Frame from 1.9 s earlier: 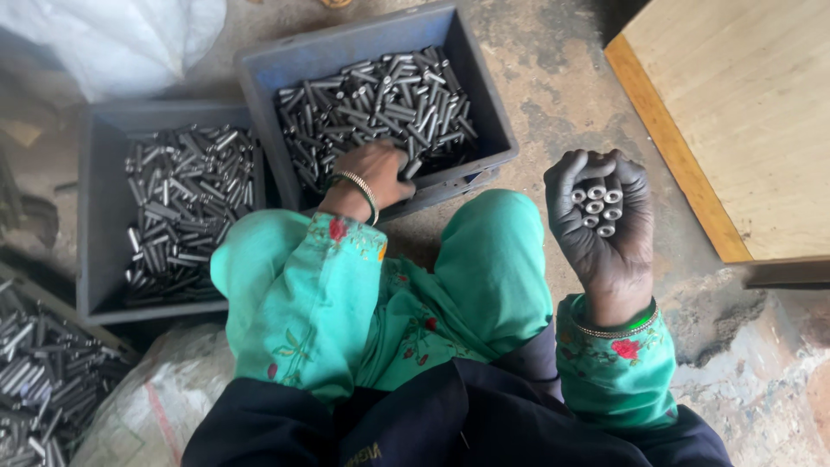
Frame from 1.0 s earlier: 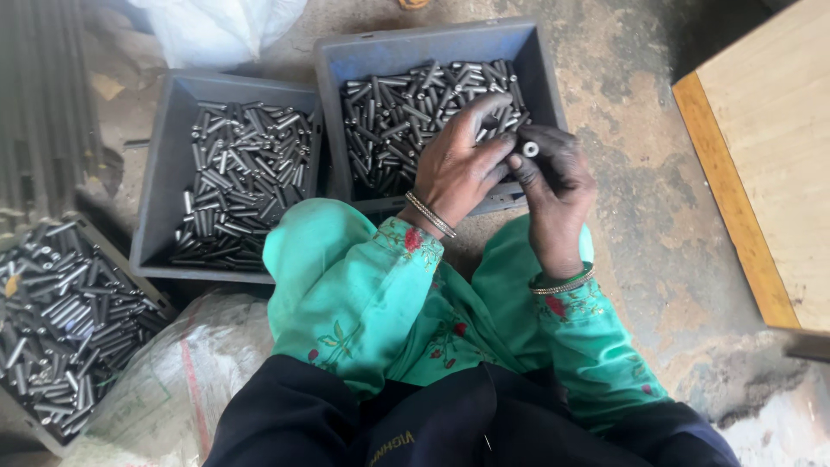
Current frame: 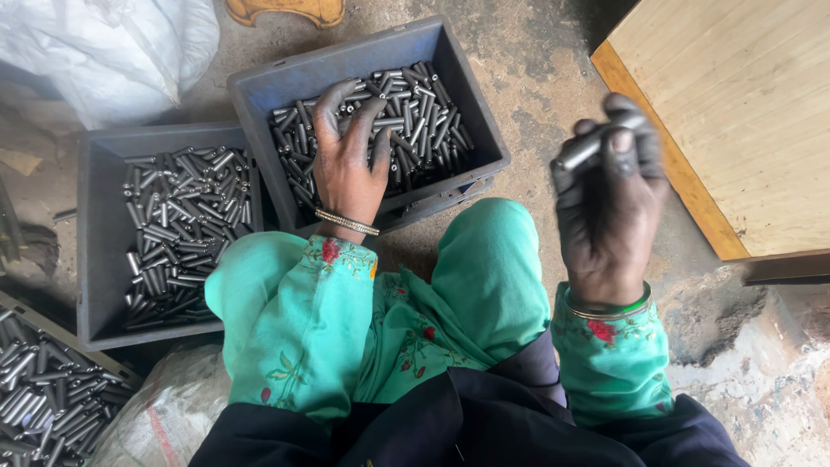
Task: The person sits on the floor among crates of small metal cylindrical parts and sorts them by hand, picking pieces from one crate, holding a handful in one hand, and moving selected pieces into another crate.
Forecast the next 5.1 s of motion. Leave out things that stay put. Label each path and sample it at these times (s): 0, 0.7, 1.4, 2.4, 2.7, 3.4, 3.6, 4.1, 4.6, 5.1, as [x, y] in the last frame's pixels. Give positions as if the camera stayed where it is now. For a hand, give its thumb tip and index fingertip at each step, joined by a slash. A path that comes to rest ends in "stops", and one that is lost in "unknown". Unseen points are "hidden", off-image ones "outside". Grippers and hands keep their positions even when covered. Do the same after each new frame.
single short metal tube: [590, 145] [441, 123] hidden hidden hidden hidden hidden hidden hidden hidden
left hand: [388, 133]/[381, 99] [393, 128]/[383, 102] [386, 128]/[373, 111] [407, 81]/[379, 45] [347, 232]/[330, 220] [268, 23]/[246, 17] [288, 72]/[258, 52] [286, 269]/[249, 259] [286, 271]/[257, 259] [240, 251]/[190, 277]
right hand: [623, 136]/[614, 107] [480, 132]/[482, 111] [403, 232]/[407, 198] [464, 333]/[471, 276] [399, 279]/[387, 224] [446, 290]/[432, 259] [478, 305]/[449, 281] [422, 160]/[432, 132] [451, 169]/[452, 162] [462, 173]/[461, 166]

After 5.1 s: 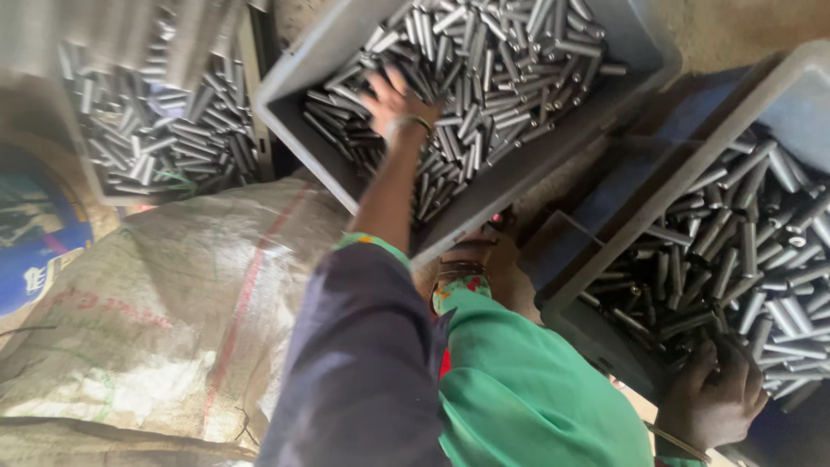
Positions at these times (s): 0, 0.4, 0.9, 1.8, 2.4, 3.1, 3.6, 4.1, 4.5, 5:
left hand: [446, 103]/[386, 67] [428, 105]/[377, 98] [470, 156]/[430, 94] [444, 125]/[436, 107] [434, 137]/[409, 95] [474, 92]/[415, 58] [480, 127]/[451, 89] [453, 176]/[442, 97] [486, 134]/[433, 79] [475, 126]/[440, 91]
right hand: [706, 360]/[715, 351] [709, 350]/[714, 350] [701, 353]/[710, 351] [693, 343]/[706, 340] [690, 343]/[703, 339] [690, 354]/[705, 350] stops

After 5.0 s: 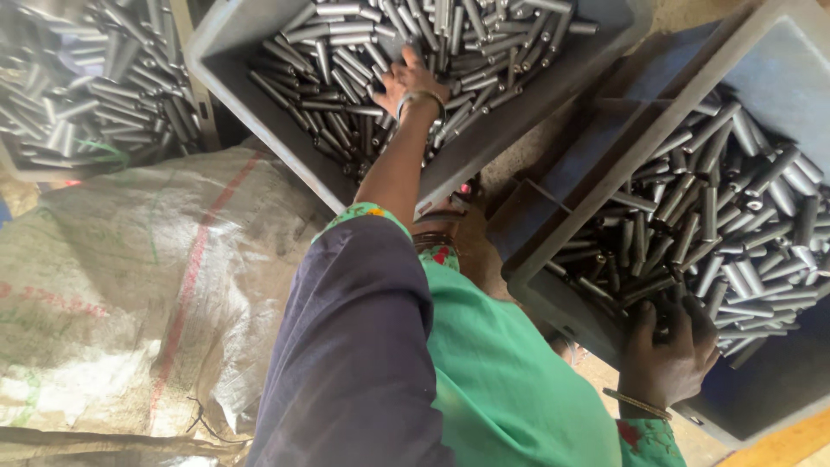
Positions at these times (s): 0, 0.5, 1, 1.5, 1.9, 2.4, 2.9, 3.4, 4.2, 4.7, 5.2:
handful of short metal tubes: hidden hidden [411, 78] [410, 78] [422, 95] [637, 177] [737, 444] [682, 423] [666, 311] [626, 321] [609, 365]
left hand: [442, 93]/[404, 54] [428, 128]/[432, 78] [421, 112]/[420, 81] [429, 109]/[416, 75] [439, 74]/[440, 65] [659, 220]/[688, 165] outside/[751, 436] [681, 426]/[695, 397] [718, 312]/[688, 258] [722, 412]/[705, 303] [746, 400]/[649, 336]
right hand: [647, 313]/[664, 309] [646, 311]/[665, 302] [648, 307]/[668, 300] [644, 301]/[666, 300] [640, 290]/[659, 288] [629, 257]/[721, 252] [647, 439]/outside [614, 447]/[749, 463] [719, 374]/[690, 301] [613, 268]/[665, 257] [622, 346]/[620, 320]

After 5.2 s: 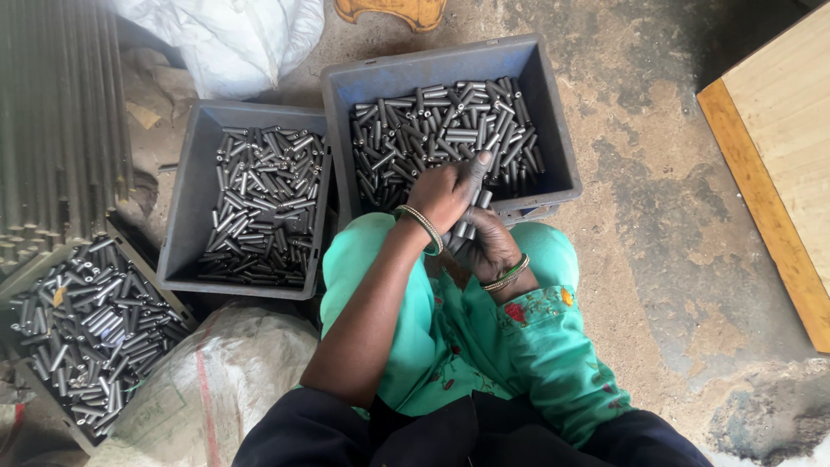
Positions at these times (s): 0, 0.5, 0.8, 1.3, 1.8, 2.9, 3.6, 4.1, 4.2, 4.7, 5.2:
handful of short metal tubes: [467, 223] [508, 184] [485, 194] [551, 229] [788, 328] outside outside [817, 334] [815, 330] outside outside
left hand: [480, 156]/[467, 192] [408, 139]/[463, 128] [399, 144]/[460, 120] [408, 135]/[453, 129] [366, 132]/[403, 134] [366, 131]/[385, 131] [365, 131]/[384, 133] [362, 128]/[381, 132] stops
right hand: [461, 208]/[452, 202] [465, 195]/[485, 175] [438, 196]/[491, 166] [514, 207]/[590, 192] outside [806, 304]/outside outside outside outside outside outside

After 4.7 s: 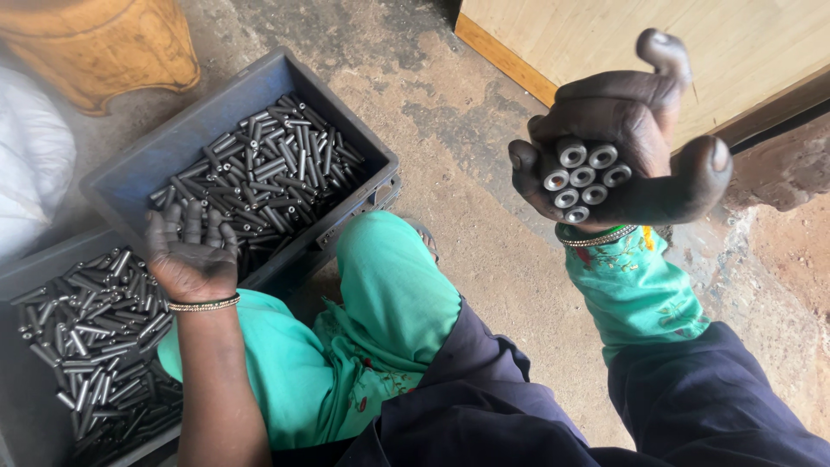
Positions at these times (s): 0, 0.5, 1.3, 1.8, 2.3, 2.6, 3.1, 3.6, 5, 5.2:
handful of short metal tubes: [584, 178] [617, 158] [589, 172] [417, 187] [398, 200] [387, 204] [255, 154] hidden hidden hidden
left hand: [151, 215]/[176, 208] [148, 215]/[175, 209] [151, 216]/[176, 210] [178, 206]/[188, 199] [181, 195]/[193, 185] [180, 192]/[192, 183] [183, 186]/[188, 180] [231, 137]/[199, 133] [238, 338]/[201, 364] [238, 335]/[195, 364]
right hand: [606, 181]/[643, 67] [601, 144]/[672, 52] [554, 132]/[610, 84] [412, 136]/[415, 142] [376, 153]/[377, 161] [372, 164]/[378, 167] [259, 127]/[257, 122] [299, 199]/[298, 177] [331, 211]/[336, 212] [332, 211]/[337, 211]

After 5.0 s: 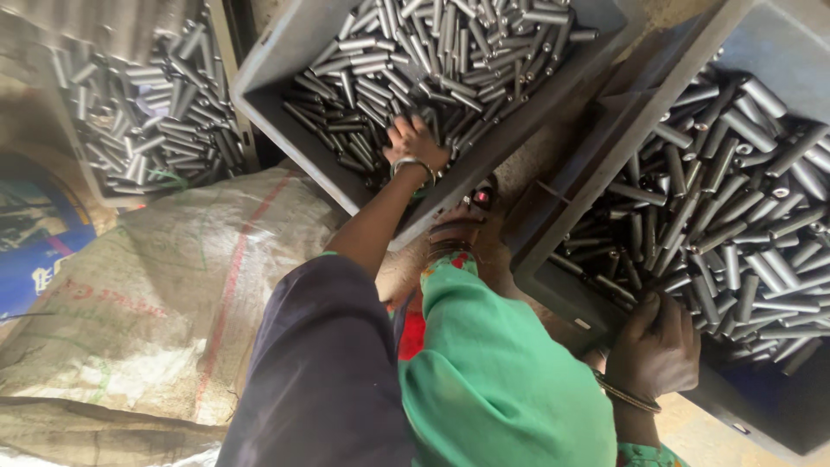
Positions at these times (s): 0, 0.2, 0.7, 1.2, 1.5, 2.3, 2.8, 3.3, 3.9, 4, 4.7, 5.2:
handful of short metal tubes: hidden hidden hidden hidden hidden [402, 138] [396, 117] [404, 86] [678, 204] [773, 264] [798, 338] [778, 369]
left hand: [445, 150]/[408, 115] [449, 149]/[406, 109] [445, 154]/[431, 116] [428, 195]/[401, 138] [439, 181]/[407, 130] [417, 165]/[410, 125] [419, 123]/[392, 99] [418, 67]/[420, 60] [713, 198]/[720, 157] outside [828, 330]/[795, 299] [821, 377]/[822, 330]
right hand: [656, 300]/[653, 299] [657, 301]/[654, 300] [658, 304]/[656, 303] [664, 301]/[661, 301] [665, 297]/[662, 299] [662, 302]/[661, 302] [661, 304]/[659, 302] [655, 282]/[654, 287] [638, 242]/[659, 232] [717, 263]/[702, 228] outside outside/[803, 336]

